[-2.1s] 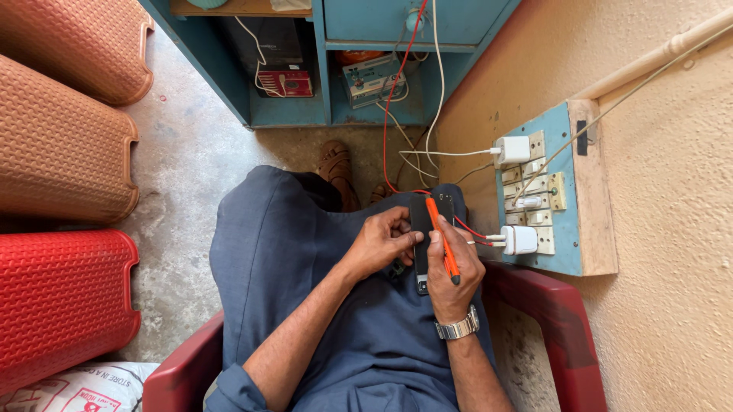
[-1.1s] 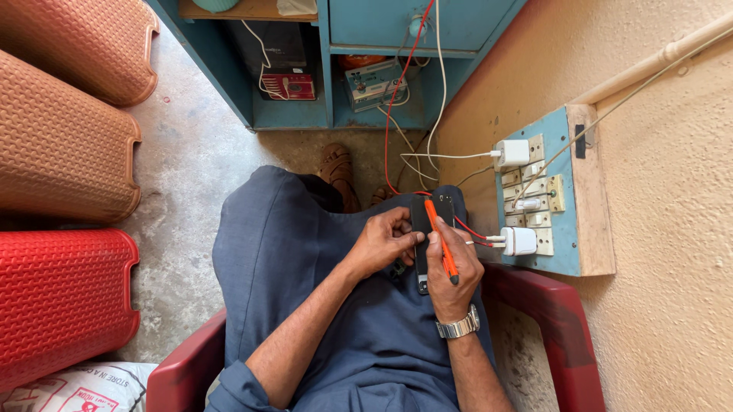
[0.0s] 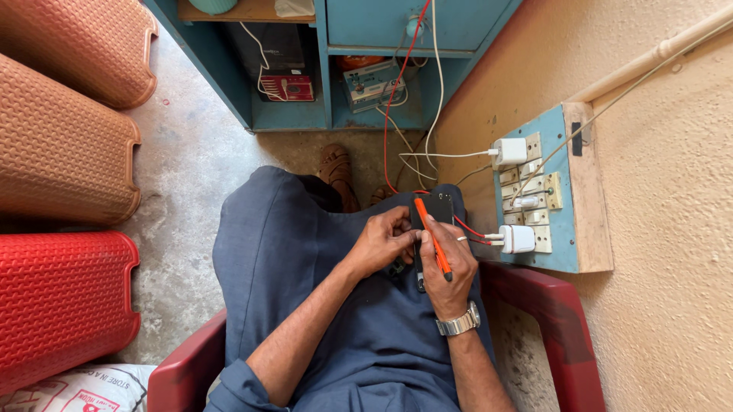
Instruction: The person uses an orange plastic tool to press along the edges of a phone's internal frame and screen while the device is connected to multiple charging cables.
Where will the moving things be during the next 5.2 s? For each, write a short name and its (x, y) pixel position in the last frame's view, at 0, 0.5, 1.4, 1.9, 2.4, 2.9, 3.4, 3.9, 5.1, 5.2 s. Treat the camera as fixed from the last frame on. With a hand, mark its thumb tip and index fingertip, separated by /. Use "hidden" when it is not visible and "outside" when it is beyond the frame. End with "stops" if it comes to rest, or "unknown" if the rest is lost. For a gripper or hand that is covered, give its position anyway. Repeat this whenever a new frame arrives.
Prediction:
disassembled black smartphone: (433, 238) (414, 241) (400, 242) (400, 240) (398, 239) (396, 238) (396, 238) (398, 236) (401, 225) (401, 224)
orange plastic pry tool: (433, 238) (453, 229) (446, 238) (449, 237) (452, 232) (445, 236) (442, 241) (449, 237) (455, 231) (455, 232)
left hand: (420, 231)/(412, 230) (406, 217)/(419, 205) (403, 215)/(417, 201) (405, 214)/(418, 200) (404, 213)/(420, 201) (406, 211)/(416, 197) (406, 213)/(418, 200) (411, 213)/(424, 194) (382, 227)/(375, 226) (382, 227)/(375, 226)
right hand: (426, 236)/(429, 216) (446, 224)/(447, 206) (438, 233)/(438, 218) (441, 231)/(442, 216) (444, 227)/(446, 211) (437, 231)/(439, 216) (434, 235)/(434, 219) (442, 230)/(445, 214) (448, 225)/(451, 208) (448, 225)/(451, 208)

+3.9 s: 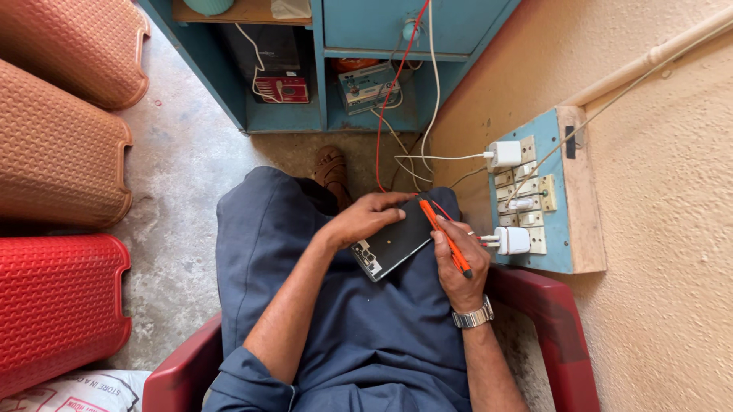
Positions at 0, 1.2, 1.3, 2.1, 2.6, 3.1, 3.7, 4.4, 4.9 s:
orange plastic pry tool: (446, 238) (451, 232) (451, 233) (433, 239) (407, 249) (392, 256) (373, 266) (396, 253) (440, 233)
left hand: (407, 214)/(420, 196) (378, 228)/(372, 228) (378, 228)/(372, 228) (377, 228)/(370, 228) (376, 227)/(370, 227) (372, 229)/(368, 226) (349, 220)/(368, 226) (348, 221)/(365, 223) (353, 231)/(366, 221)
right hand: (438, 231)/(441, 216) (444, 226)/(446, 209) (444, 226)/(446, 209) (425, 235)/(427, 215) (400, 247)/(399, 228) (384, 253)/(383, 234) (365, 264)/(363, 242) (390, 249)/(389, 232) (433, 227)/(436, 211)

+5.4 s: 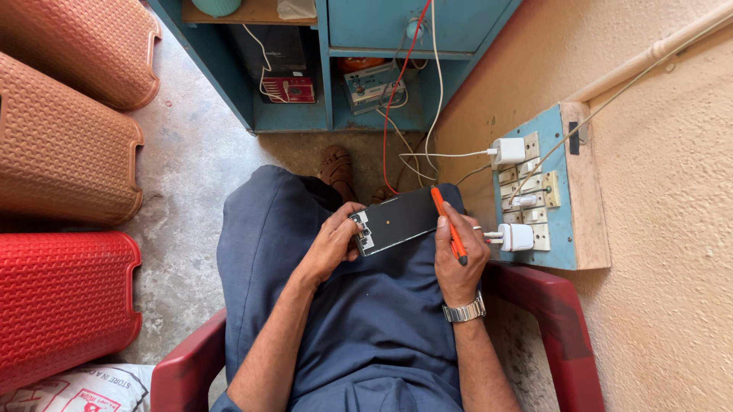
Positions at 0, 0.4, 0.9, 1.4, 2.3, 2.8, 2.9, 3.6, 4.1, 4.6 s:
orange plastic pry tool: (449, 225) (419, 237) (425, 234) (426, 233) (432, 230) (422, 233) (414, 236) (442, 228) (421, 234) (409, 238)
right hand: (443, 218)/(447, 203) (412, 232)/(412, 215) (417, 227)/(420, 211) (419, 225)/(421, 210) (426, 223)/(428, 207) (418, 226)/(419, 210) (407, 230)/(406, 214) (436, 222)/(439, 206) (414, 230)/(414, 214) (401, 235)/(402, 218)

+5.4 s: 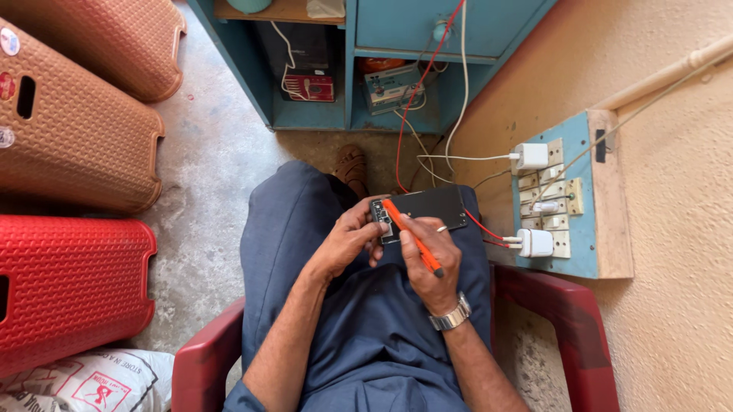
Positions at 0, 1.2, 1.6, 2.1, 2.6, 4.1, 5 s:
disassembled black smartphone: (419, 214) (423, 215) (423, 215) (414, 222) (409, 225) (412, 214) (464, 248)
orange plastic pry tool: (412, 237) (408, 241) (403, 241) (421, 228) (413, 225) (537, 206) (537, 212)
left hand: (383, 224)/(392, 202) (388, 222)/(394, 210) (388, 220)/(394, 211) (377, 218)/(395, 198) (379, 210)/(394, 190) (374, 200)/(383, 185) (417, 288)/(450, 285)
right hand: (404, 233)/(404, 214) (403, 237)/(403, 220) (398, 236)/(401, 219) (413, 225)/(412, 207) (403, 223)/(402, 204) (542, 209)/(535, 187) (552, 210)/(534, 185)

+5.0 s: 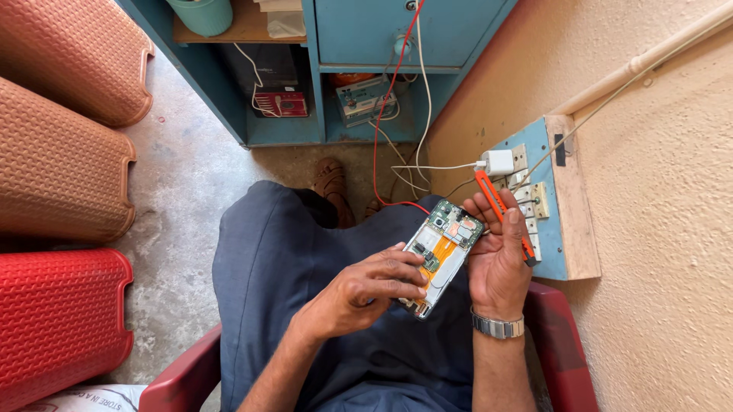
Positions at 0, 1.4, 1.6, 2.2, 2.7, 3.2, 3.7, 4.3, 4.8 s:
disassembled black smartphone: (436, 257) (405, 263) stops
orange plastic pry tool: (505, 216) (434, 255) (432, 259) (417, 260) (410, 261) (396, 266) (423, 259) stops
left hand: (392, 300)/(423, 297) (397, 228)/(397, 223) (398, 229)/(399, 223) (400, 229)/(401, 226) (402, 252)/(398, 223) (398, 260)/(396, 226) (406, 251)/(395, 222) stops
right hand: (519, 214)/(500, 190) (428, 248)/(434, 230) (426, 251)/(431, 234) (410, 257)/(413, 236) (402, 257)/(405, 235) (385, 261)/(389, 239) (413, 254)/(419, 235) (419, 250)/(425, 233) (417, 253)/(425, 234)

